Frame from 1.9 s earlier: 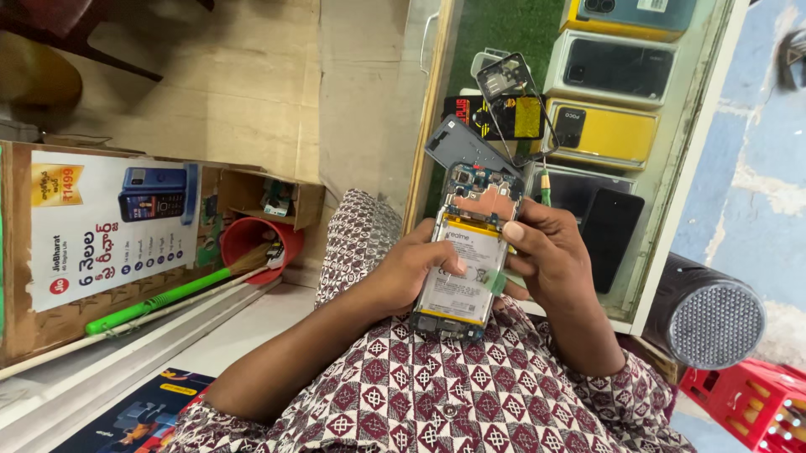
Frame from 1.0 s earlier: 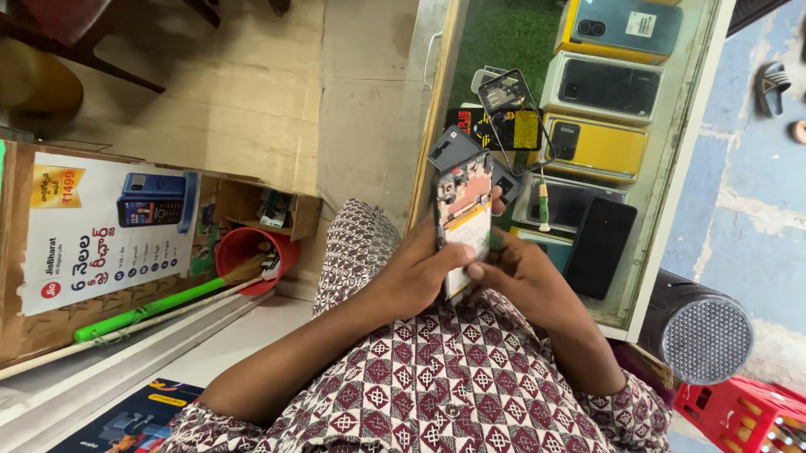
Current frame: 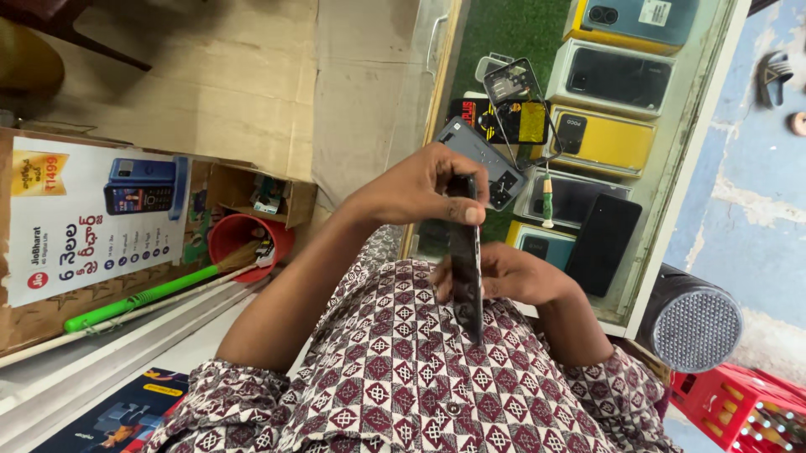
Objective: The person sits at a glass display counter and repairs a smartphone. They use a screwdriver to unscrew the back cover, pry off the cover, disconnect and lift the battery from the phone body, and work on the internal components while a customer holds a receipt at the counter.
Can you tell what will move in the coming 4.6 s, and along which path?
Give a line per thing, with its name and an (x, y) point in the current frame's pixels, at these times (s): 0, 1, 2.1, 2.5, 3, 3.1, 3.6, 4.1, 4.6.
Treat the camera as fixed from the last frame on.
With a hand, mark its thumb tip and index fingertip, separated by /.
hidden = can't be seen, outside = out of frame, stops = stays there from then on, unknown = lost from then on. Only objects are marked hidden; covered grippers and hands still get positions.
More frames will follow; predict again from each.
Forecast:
opened smartphone with exposed battery: (466, 258) (468, 267) (476, 323) (483, 351) (466, 343) (464, 336) (462, 314) (462, 309) (468, 304)
left hand: (481, 222)/(474, 215) (495, 235)/(479, 232) (518, 304)/(495, 291) (527, 333)/(503, 316) (508, 331)/(486, 312) (508, 322)/(484, 303) (504, 296)/(473, 278) (502, 292)/(476, 275) (513, 286)/(485, 271)
right hand: (475, 293)/(441, 281) (494, 265)/(449, 238) (508, 323)/(462, 274) (512, 359)/(461, 304) (500, 344)/(454, 284) (499, 340)/(450, 282) (495, 317)/(446, 266) (493, 307)/(451, 270) (501, 301)/(458, 264)

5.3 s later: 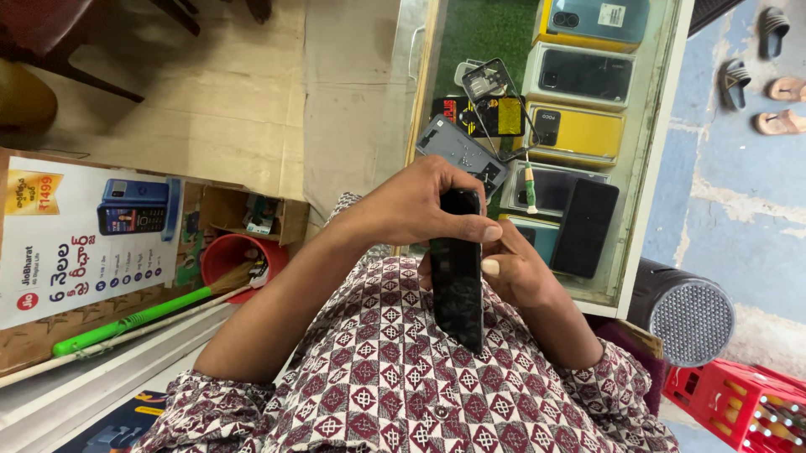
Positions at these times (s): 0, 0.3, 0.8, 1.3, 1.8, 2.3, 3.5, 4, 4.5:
opened smartphone with exposed battery: (458, 271) (460, 270) (461, 270) (460, 269) (460, 269) (460, 270) (459, 270) (457, 248) (462, 220)
left hand: (496, 237)/(472, 236) (498, 238)/(475, 236) (499, 237)/(476, 236) (497, 235)/(475, 235) (498, 235)/(475, 235) (497, 234)/(475, 235) (497, 231)/(471, 232) (484, 200)/(454, 206) (460, 189)/(476, 126)
right hand: (487, 263)/(436, 246) (487, 262)/(439, 244) (488, 262)/(439, 240) (488, 261)/(440, 239) (488, 263)/(439, 241) (488, 262)/(440, 243) (488, 262)/(436, 241) (479, 261)/(424, 236) (447, 252)/(475, 183)

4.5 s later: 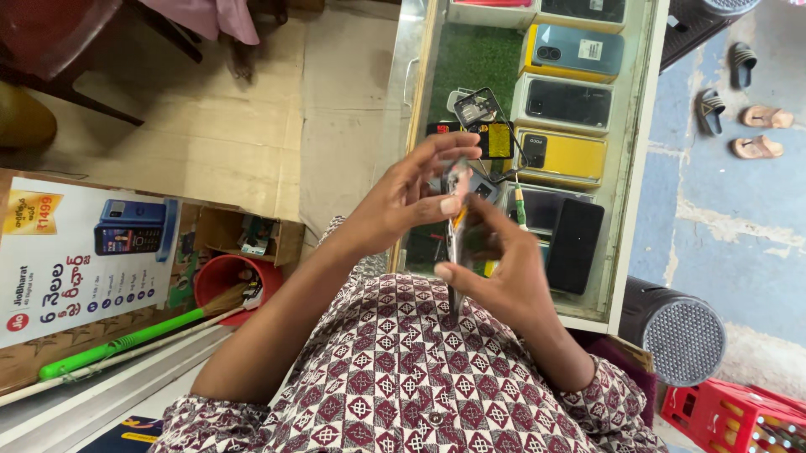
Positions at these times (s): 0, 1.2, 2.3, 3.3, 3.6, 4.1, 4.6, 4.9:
opened smartphone with exposed battery: (456, 237) (446, 240) (453, 231) (501, 262) (519, 258) (498, 227) (497, 200) (512, 187)
left hand: (454, 207)/(468, 149) (423, 221)/(430, 219) (439, 245)/(477, 215) (489, 266)/(524, 235) (503, 268)/(547, 229) (470, 255)/(516, 206) (469, 224)/(516, 178) (487, 205)/(535, 164)
right hand: (442, 267)/(468, 202) (483, 236)/(495, 214) (462, 239)/(467, 232) (514, 257)/(527, 255) (528, 259)/(542, 258) (495, 244)/(501, 234) (495, 215)/(503, 214) (507, 205)/(518, 204)

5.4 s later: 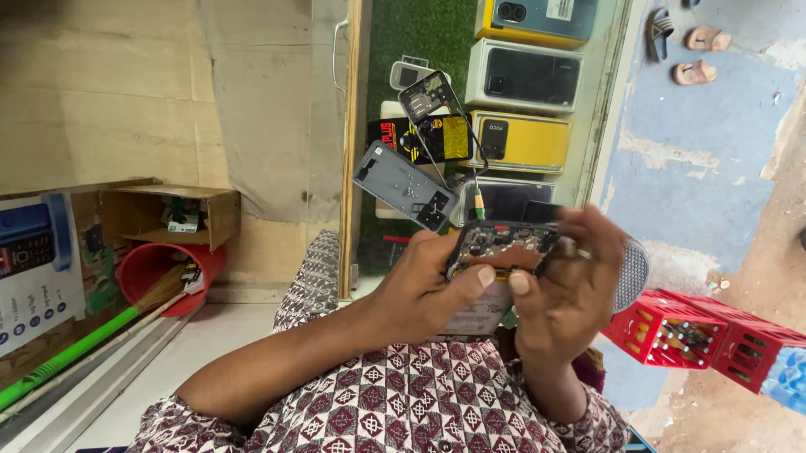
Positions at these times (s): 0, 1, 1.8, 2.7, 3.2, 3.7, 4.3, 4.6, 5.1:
opened smartphone with exposed battery: (491, 277) (465, 308) (463, 299) (463, 297) (462, 291) (460, 293) (455, 291) (463, 304) (472, 308)
left hand: (485, 277)/(512, 250) (452, 303)/(481, 288) (465, 301)/(486, 277) (468, 290)/(485, 274) (470, 279)/(485, 269) (466, 270)/(475, 267) (459, 269)/(470, 251) (454, 260)/(471, 255) (460, 257)/(484, 257)
right hand: (526, 275)/(574, 222) (489, 306)/(497, 264) (486, 290)/(497, 250) (484, 290)/(490, 255) (485, 283)/(490, 250) (488, 279)/(491, 242) (477, 308)/(484, 246) (468, 327)/(498, 259) (478, 331)/(547, 262)

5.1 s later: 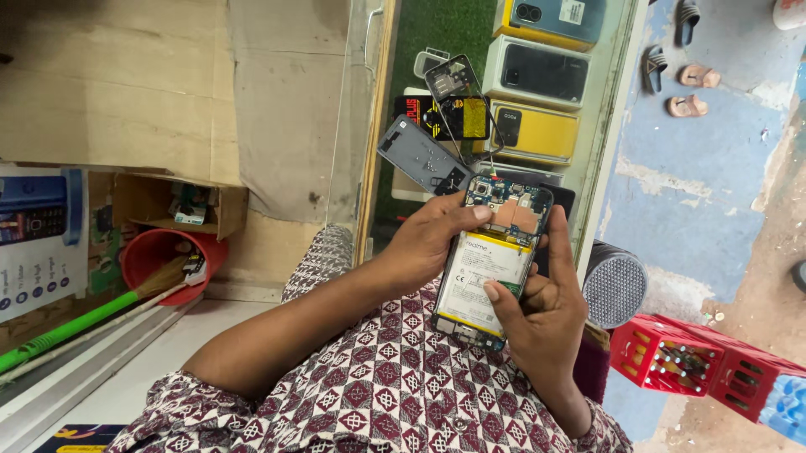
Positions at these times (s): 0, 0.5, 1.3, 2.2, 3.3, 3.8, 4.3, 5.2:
opened smartphone with exposed battery: (491, 260) (491, 249) (474, 316) (474, 282) (470, 258) (474, 261) (476, 264) (480, 267)
left hand: (483, 209)/(504, 213) (483, 201)/(507, 205) (463, 277)/(508, 249) (471, 260)/(475, 248) (486, 227)/(483, 225) (497, 230)/(488, 227) (500, 234)/(491, 231) (505, 239)/(496, 236)
right hand: (496, 283)/(565, 216) (496, 271)/(559, 204) (496, 312)/(469, 261) (495, 276)/(449, 253) (489, 258)/(452, 232) (493, 260)/(454, 234) (496, 261)/(458, 232) (499, 264)/(462, 236)

